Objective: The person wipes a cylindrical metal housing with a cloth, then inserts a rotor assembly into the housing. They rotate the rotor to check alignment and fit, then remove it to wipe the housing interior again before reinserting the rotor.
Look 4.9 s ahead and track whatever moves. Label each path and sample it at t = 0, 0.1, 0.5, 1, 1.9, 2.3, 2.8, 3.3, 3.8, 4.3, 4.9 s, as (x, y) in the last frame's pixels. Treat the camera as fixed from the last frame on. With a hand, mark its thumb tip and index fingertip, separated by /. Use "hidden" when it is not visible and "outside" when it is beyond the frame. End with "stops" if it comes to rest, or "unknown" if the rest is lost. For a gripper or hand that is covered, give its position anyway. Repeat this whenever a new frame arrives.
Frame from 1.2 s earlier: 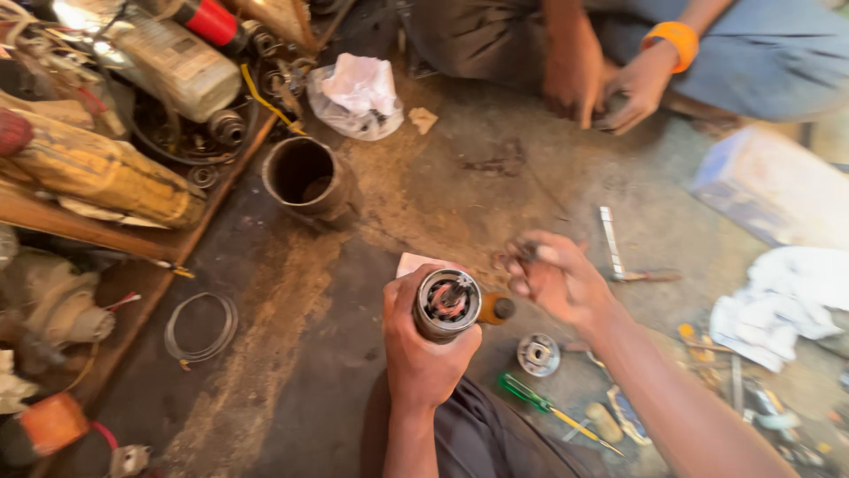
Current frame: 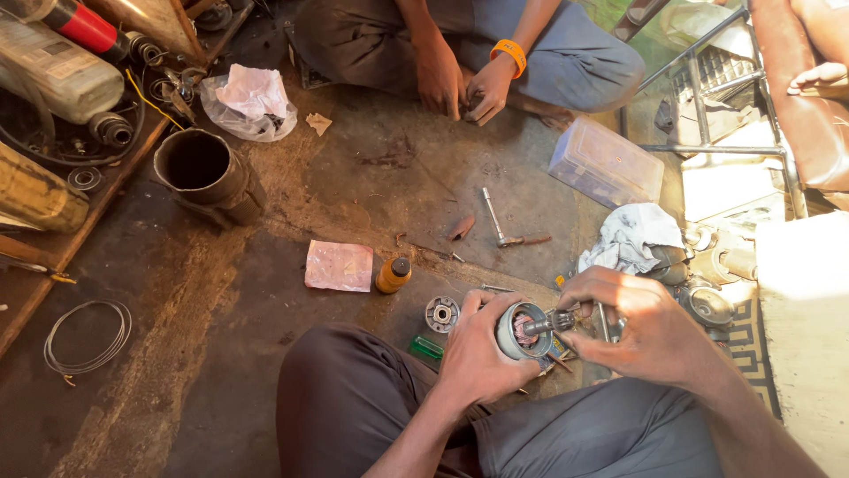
cylindrical metal housing with rotor: (525, 332) (525, 331) (526, 332) (528, 333) (529, 337) (529, 338) (526, 338) (518, 332) (409, 278) (430, 287) (455, 297)
left hand: (533, 364)/(518, 298) (535, 363)/(519, 300) (536, 366)/(523, 300) (537, 367)/(529, 302) (538, 373)/(535, 305) (536, 373)/(531, 305) (536, 376)/(531, 306) (524, 369)/(522, 305) (432, 306)/(411, 248) (443, 317)/(433, 260) (463, 333)/(461, 263)
right hand: (570, 339)/(568, 303) (565, 345)/(562, 308) (564, 346)/(555, 312) (557, 346)/(559, 312) (552, 360)/(550, 309) (546, 354)/(535, 322) (553, 357)/(538, 325) (568, 340)/(559, 294) (460, 347)/(452, 291) (448, 312)/(446, 301) (440, 321)/(438, 300)

